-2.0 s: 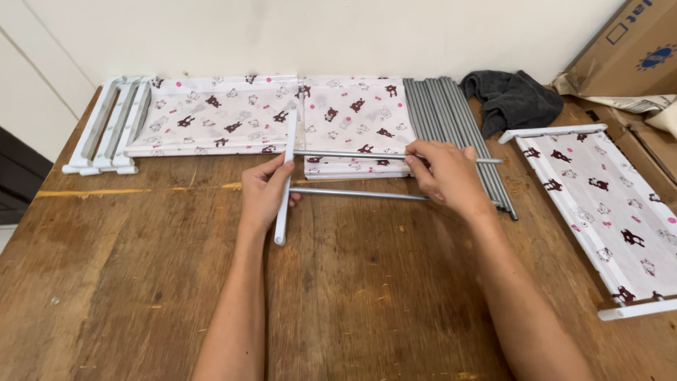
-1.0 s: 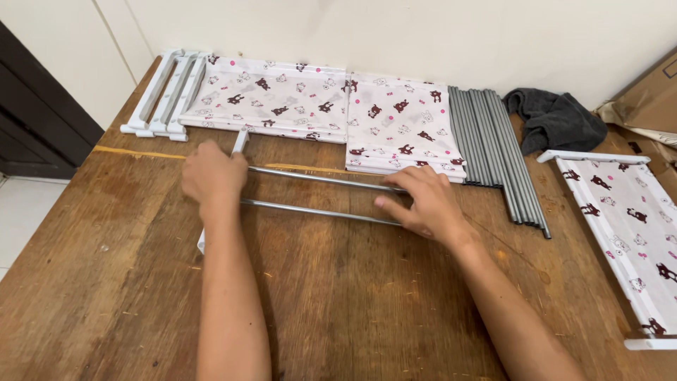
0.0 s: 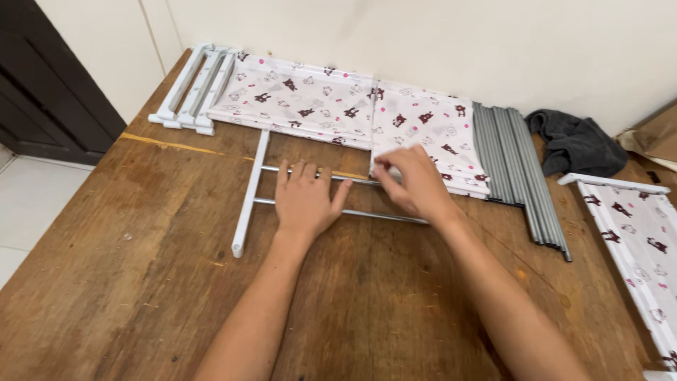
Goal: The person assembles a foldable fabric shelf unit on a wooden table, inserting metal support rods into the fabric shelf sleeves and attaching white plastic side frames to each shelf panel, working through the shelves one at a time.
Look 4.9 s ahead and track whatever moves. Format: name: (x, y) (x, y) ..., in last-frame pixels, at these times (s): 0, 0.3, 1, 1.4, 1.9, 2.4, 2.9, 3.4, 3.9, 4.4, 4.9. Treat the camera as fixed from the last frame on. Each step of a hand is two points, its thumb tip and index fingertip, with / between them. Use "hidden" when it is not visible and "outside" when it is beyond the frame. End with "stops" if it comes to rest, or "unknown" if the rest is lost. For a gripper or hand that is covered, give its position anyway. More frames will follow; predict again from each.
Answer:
bear-print fabric shelf panel: (296, 101) (296, 101) (316, 61) (334, 200) (363, 205) (344, 211) (347, 212) (354, 197) stops
left hand: (348, 181)/(326, 171) (344, 179)/(327, 173) (336, 172)/(325, 166) (294, 174)/(300, 164) (247, 128)/(283, 129) (268, 180)/(252, 140) (275, 188)/(278, 177) (287, 176)/(285, 134) (340, 191)/(329, 159) (343, 188)/(338, 165) (345, 191)/(339, 168)
right hand: (379, 173)/(379, 166) (347, 139)/(344, 131) (411, 120)/(411, 114) (449, 214)/(448, 203) (450, 222)/(448, 212) (417, 260)/(413, 251) (409, 266)/(402, 259) (408, 262)/(401, 248) (401, 249)/(405, 245) (538, 211)/(549, 205) (523, 208)/(540, 199)

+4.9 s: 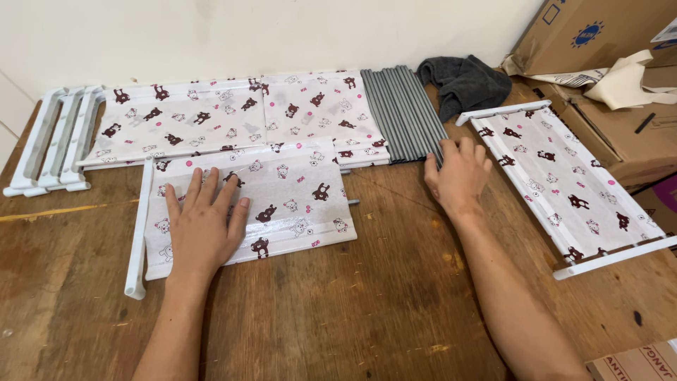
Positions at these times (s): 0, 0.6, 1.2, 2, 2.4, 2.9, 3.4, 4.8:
gray metal rod: hidden hidden hidden (426, 115) (378, 126) (406, 153) (441, 167) (358, 202)
left hand: (245, 201)/(233, 179) (229, 193)/(221, 193) (228, 198)/(219, 180) (238, 199)/(230, 181) (347, 248)/(338, 225) (340, 215)/(330, 213) (333, 207)/(322, 208) (340, 213)/(326, 218)
right hand: (430, 158)/(443, 144) (423, 153)/(431, 150) (431, 159)/(447, 150) (452, 147)/(453, 150) (431, 143)/(430, 128) (416, 153)/(425, 128) (440, 155)/(457, 167) (387, 178)/(389, 177)

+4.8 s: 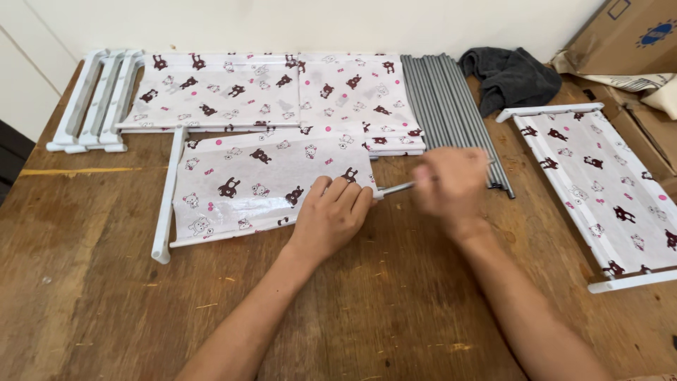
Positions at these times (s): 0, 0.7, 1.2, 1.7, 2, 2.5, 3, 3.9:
gray metal rod: (391, 189) (317, 212) (289, 228) stops
left hand: (372, 198)/(358, 201) (376, 205)/(361, 209) (382, 210)/(358, 201) (137, 209)/(131, 204) (143, 244)/(156, 240) (152, 245)/(159, 238) stops
right hand: (426, 167)/(426, 167) (411, 179)/(420, 196) (397, 203)/(396, 205) (395, 226)/(395, 210) (396, 214)/(394, 205) (395, 207)/(394, 200) (396, 206)/(394, 199) (399, 218)/(394, 212)

